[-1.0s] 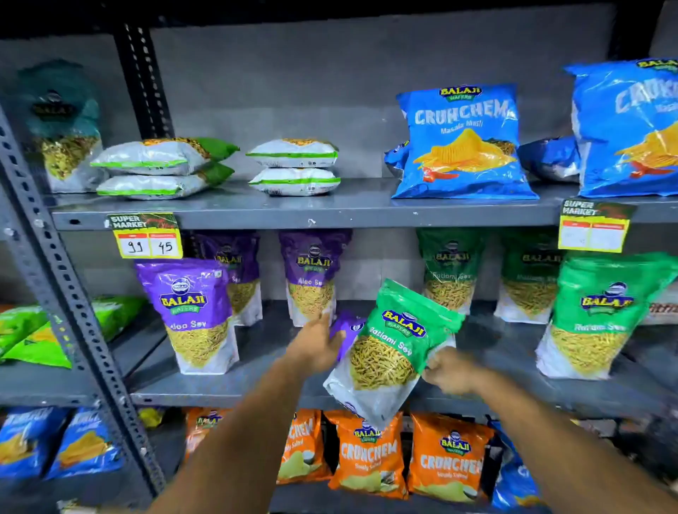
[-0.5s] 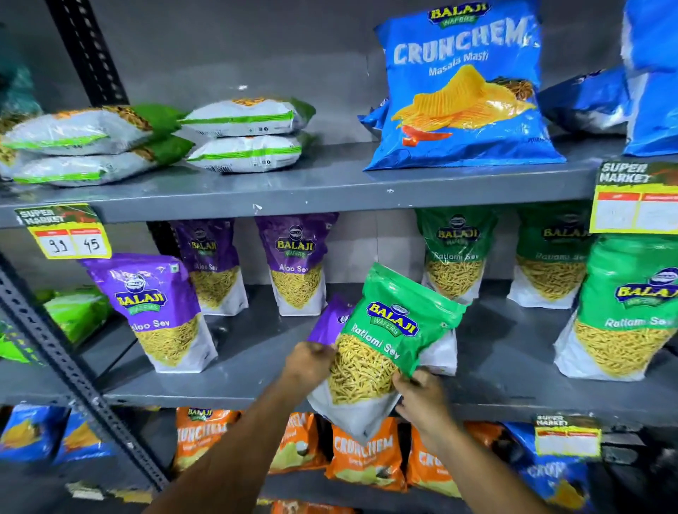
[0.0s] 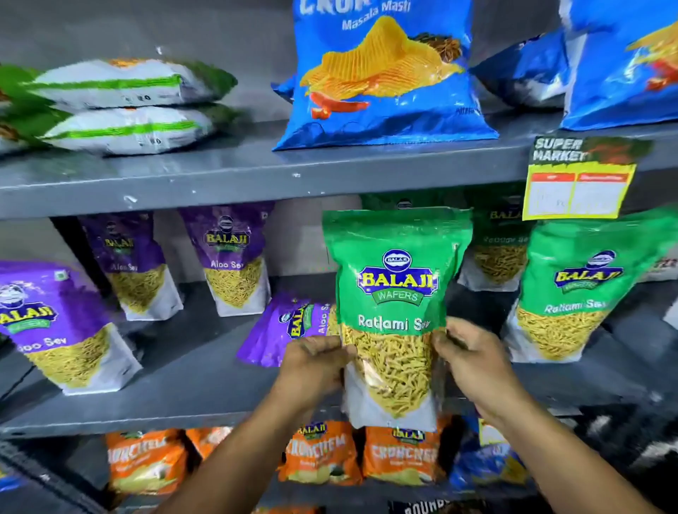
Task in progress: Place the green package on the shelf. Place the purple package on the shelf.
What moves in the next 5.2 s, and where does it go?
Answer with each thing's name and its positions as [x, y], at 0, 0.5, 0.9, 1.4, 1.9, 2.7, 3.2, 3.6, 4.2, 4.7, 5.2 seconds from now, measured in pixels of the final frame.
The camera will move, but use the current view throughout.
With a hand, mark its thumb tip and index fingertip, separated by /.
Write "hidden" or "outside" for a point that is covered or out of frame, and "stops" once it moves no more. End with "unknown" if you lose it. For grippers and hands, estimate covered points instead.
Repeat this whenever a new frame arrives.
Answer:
green Balaji Ratlami Sev pouch: [396, 318] [446, 291] [454, 299] [462, 299] [414, 337] stops
purple Balaji Aloo Sev pouch: [307, 331] [307, 331] [307, 331] [307, 331] [307, 331] [330, 337] [271, 338] [188, 313] [185, 311] [197, 314] [204, 312]
left hand: [354, 355]/[356, 355] [416, 325]/[422, 317] [425, 331]/[422, 316] [405, 352]/[412, 342] [310, 378]/[324, 382] [316, 363]/[332, 363] [249, 366]/[249, 359] [145, 311]/[146, 309] [147, 334]/[152, 323] [169, 381]/[172, 357] [180, 375]/[182, 356]
right hand: [430, 334]/[415, 327] [482, 301]/[470, 287] [480, 311]/[474, 292] [479, 330]/[478, 309] [326, 292]/[322, 287] [339, 298]/[347, 310] [295, 297]/[297, 308] [224, 315]/[222, 315] [215, 337]/[219, 318] [208, 368]/[225, 340] [219, 367]/[226, 350]

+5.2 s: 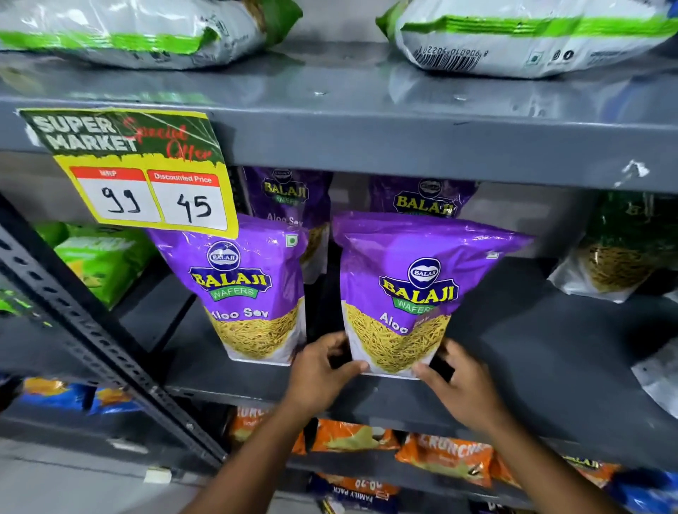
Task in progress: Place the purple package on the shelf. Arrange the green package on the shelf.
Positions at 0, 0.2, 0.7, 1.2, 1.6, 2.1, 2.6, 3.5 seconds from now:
green Balaji Ratlami Sev pouch: [662, 376] [662, 376] [662, 376] [662, 376] [662, 376] outside outside outside
left hand: [364, 364]/[354, 337] [366, 367]/[364, 338] [368, 372]/[366, 339] [407, 443]/[399, 427] [651, 417]/[624, 380] [658, 422]/[663, 370] [619, 426]/[631, 370] [618, 425]/[630, 368]
right hand: [413, 366]/[418, 346] [419, 373]/[425, 351] [419, 375]/[423, 354] [632, 459]/[656, 431] outside outside outside outside

